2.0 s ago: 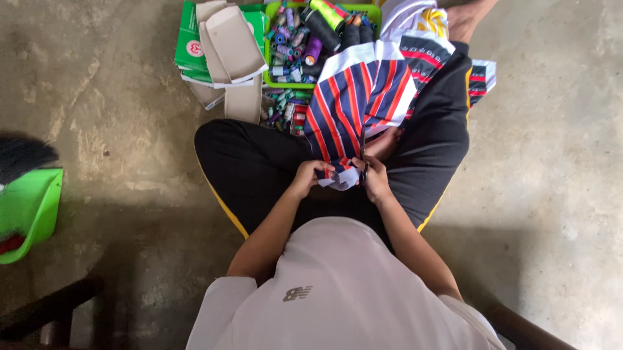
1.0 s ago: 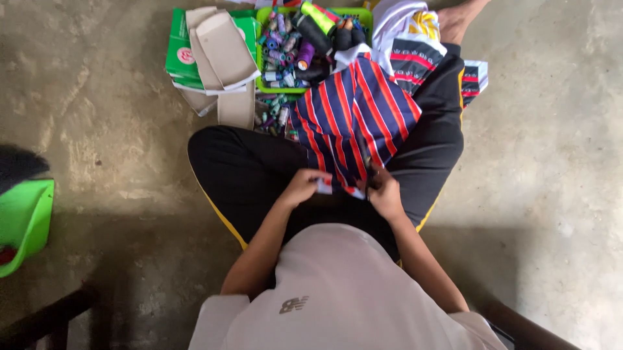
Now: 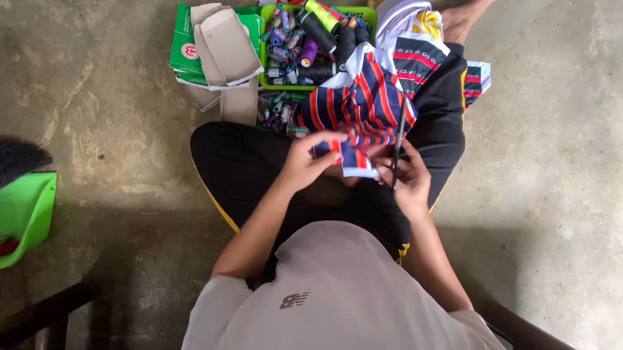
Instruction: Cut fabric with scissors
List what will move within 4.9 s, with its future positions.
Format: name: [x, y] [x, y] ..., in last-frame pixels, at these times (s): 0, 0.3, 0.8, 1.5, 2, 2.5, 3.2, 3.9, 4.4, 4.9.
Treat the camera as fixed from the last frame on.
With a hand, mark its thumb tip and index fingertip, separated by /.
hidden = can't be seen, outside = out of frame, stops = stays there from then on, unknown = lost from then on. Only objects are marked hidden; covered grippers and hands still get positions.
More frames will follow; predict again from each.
black-handled scissors: [398, 148] [395, 170] [376, 184] [372, 186] [371, 184] [371, 185] [368, 187] stops
left hand: [340, 154]/[347, 137] [344, 123]/[353, 92] [359, 132]/[365, 86] [364, 162]/[373, 109] [365, 163]/[373, 109] [365, 167]/[370, 104] [364, 167]/[364, 99] [361, 171]/[360, 96] stops
right hand: [377, 170]/[399, 140] [400, 203]/[393, 157] [401, 229]/[375, 179] [385, 238]/[369, 177] [380, 239]/[370, 176] [379, 240]/[370, 177] [371, 240]/[369, 181] [371, 243]/[367, 185] [367, 240]/[367, 184] [364, 237]/[366, 184]

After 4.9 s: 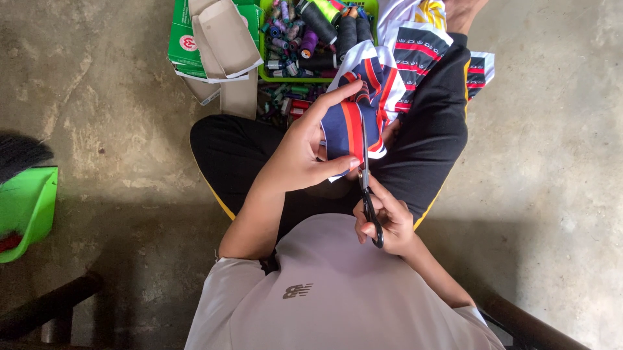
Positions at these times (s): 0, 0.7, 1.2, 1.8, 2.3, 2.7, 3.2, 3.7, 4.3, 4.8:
black-handled scissors: [365, 178] [363, 175] [368, 172] [364, 157] [390, 149] [397, 164] [583, 71] [414, 154] [408, 143] [440, 151]
navy and red striped fabric: [362, 109] [360, 107] [357, 102] [350, 112] [371, 149] [361, 149] [406, 78] [369, 139] [362, 156] [370, 170]
left hand: [358, 162]/[358, 86] [358, 161]/[356, 83] [346, 140]/[341, 89] [330, 161]/[336, 159] [372, 200]/[382, 196] [307, 178]/[330, 157] [338, 139]/[361, 131] [344, 190]/[357, 167] [380, 219]/[394, 180] [323, 228]/[341, 206]
right hand: [364, 229]/[367, 175] [360, 223]/[365, 174] [347, 197]/[367, 167] [348, 171]/[359, 166] [371, 169]/[386, 149] [395, 180]/[391, 158] [515, 92]/[566, 58] [397, 170]/[409, 161] [384, 171]/[381, 161] [421, 174]/[422, 155]

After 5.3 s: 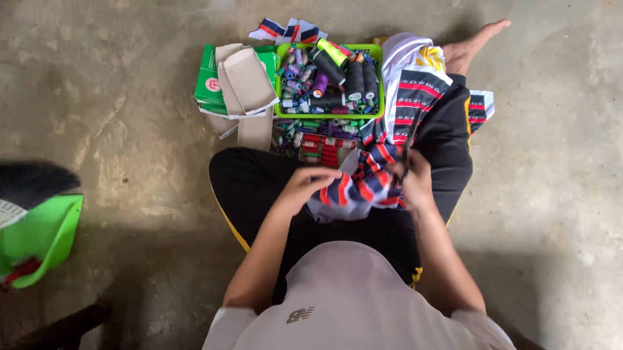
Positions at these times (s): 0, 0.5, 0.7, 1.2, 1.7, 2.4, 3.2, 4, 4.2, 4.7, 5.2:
black-handled scissors: [407, 151] [528, 63] [433, 102] [382, 175] [376, 172] [366, 185] [362, 188] [363, 191] [361, 193] [356, 187] [359, 187]
navy and red striped fabric: [362, 183] [383, 74] [338, 105] [340, 120] [340, 109] [347, 101] [346, 102] [347, 106] [346, 103] [347, 105] [348, 110]
left hand: [335, 177]/[341, 170] [319, 170]/[341, 158] [322, 172]/[331, 158] [325, 181]/[332, 169] [330, 156]/[332, 131] [342, 139]/[342, 95] [330, 137]/[342, 99] [345, 144]/[347, 102] [347, 145]/[347, 105] [352, 165]/[349, 109] [358, 171]/[355, 113]
right hand: [388, 161]/[394, 155] [482, 79]/[513, 53] [403, 124]/[421, 112] [370, 179]/[378, 171] [376, 187]/[368, 177] [380, 224]/[364, 187] [375, 224]/[360, 190] [380, 228]/[361, 190] [379, 228]/[358, 192] [367, 227]/[354, 183] [366, 227]/[357, 180]

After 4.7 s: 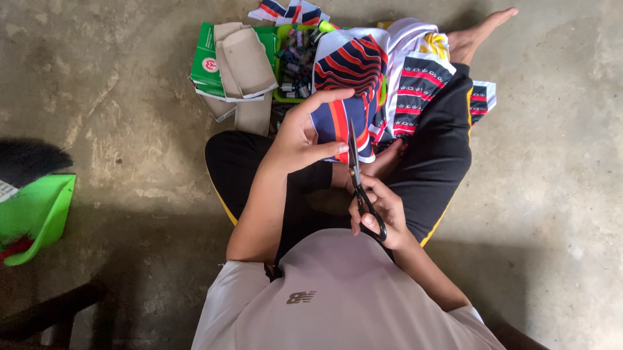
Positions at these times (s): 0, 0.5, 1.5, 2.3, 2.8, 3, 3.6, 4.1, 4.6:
black-handled scissors: [355, 178] [357, 178] [358, 179] [358, 184] [356, 186] [356, 187] [352, 187] [368, 181] [363, 183]
navy and red striped fabric: [349, 92] [350, 98] [348, 100] [349, 103] [352, 103] [351, 104] [345, 105] [343, 102] [338, 104]
left hand: [352, 155]/[351, 96] [358, 161]/[357, 101] [350, 160]/[354, 102] [350, 169]/[357, 109] [353, 171]/[359, 111] [352, 172]/[359, 111] [348, 165]/[350, 102] [337, 157]/[334, 105] [332, 155]/[331, 97]
right hand: [365, 218]/[353, 174] [364, 219]/[356, 171] [361, 220]/[357, 176] [355, 227]/[361, 177] [351, 228]/[360, 180] [351, 227]/[360, 181] [345, 228]/[356, 183] [349, 214]/[365, 177] [346, 213]/[359, 175]

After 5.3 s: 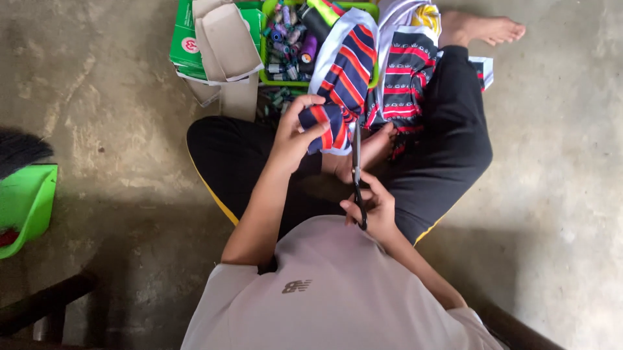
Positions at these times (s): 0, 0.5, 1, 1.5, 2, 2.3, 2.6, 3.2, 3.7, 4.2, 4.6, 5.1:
black-handled scissors: [356, 175] [355, 165] [427, 155] [378, 175] [400, 134] [504, 56] [410, 128] [435, 117] [391, 131] [400, 131] [423, 139] [391, 179]
navy and red striped fabric: [343, 86] [339, 81] [383, 133] [348, 174] [350, 146] [395, 67] [368, 100] [371, 132] [362, 138] [366, 133] [386, 112] [364, 122]
left hand: [330, 124]/[324, 100] [323, 134]/[331, 127] [405, 219]/[423, 205] [322, 164]/[328, 145] [317, 107]/[323, 101] [328, 62]/[341, 61] [325, 151]/[337, 142] [341, 171]/[349, 155] [343, 183]/[353, 177] [353, 199]/[365, 199] [365, 131]/[377, 122] [368, 122]/[373, 71]
right hand: [342, 204]/[354, 172] [348, 204]/[356, 162] [372, 185]/[396, 156] [363, 189]/[376, 162] [399, 130]/[393, 126] [462, 78]/[492, 49] [400, 151]/[407, 125] [416, 138]/[427, 116] [386, 147]/[383, 133] [390, 153]/[393, 133] [407, 165]/[415, 136] [397, 226]/[384, 174]

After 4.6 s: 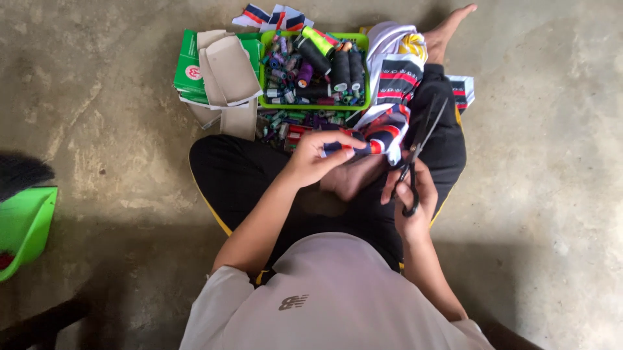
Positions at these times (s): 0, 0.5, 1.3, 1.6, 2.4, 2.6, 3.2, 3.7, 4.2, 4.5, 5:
black-handled scissors: [413, 158] [383, 198] [365, 199] [362, 196] [361, 199] [361, 200] [359, 199] [357, 200] [356, 200] [355, 200] [380, 174]
navy and red striped fabric: [375, 134] [354, 145] [352, 153] [352, 152] [348, 157] [348, 157] [345, 157] [344, 158] [341, 158] stops
left hand: [356, 153]/[367, 144] [357, 145]/[360, 98] [352, 165]/[348, 103] [350, 169]/[346, 108] [344, 175]/[340, 117] [343, 177]/[338, 119] [340, 176]/[335, 119] [338, 176]/[333, 122] [333, 175]/[327, 121] [331, 175]/[325, 122] [333, 175]/[330, 127]
right hand: [399, 184]/[405, 156] [390, 245]/[376, 194] [381, 242]/[361, 199] [369, 243]/[356, 194] [362, 245]/[359, 194] [362, 246]/[359, 195] [359, 245]/[359, 197] [357, 247]/[359, 199] [357, 247]/[357, 200] [355, 248]/[355, 201] [367, 209]/[380, 166]

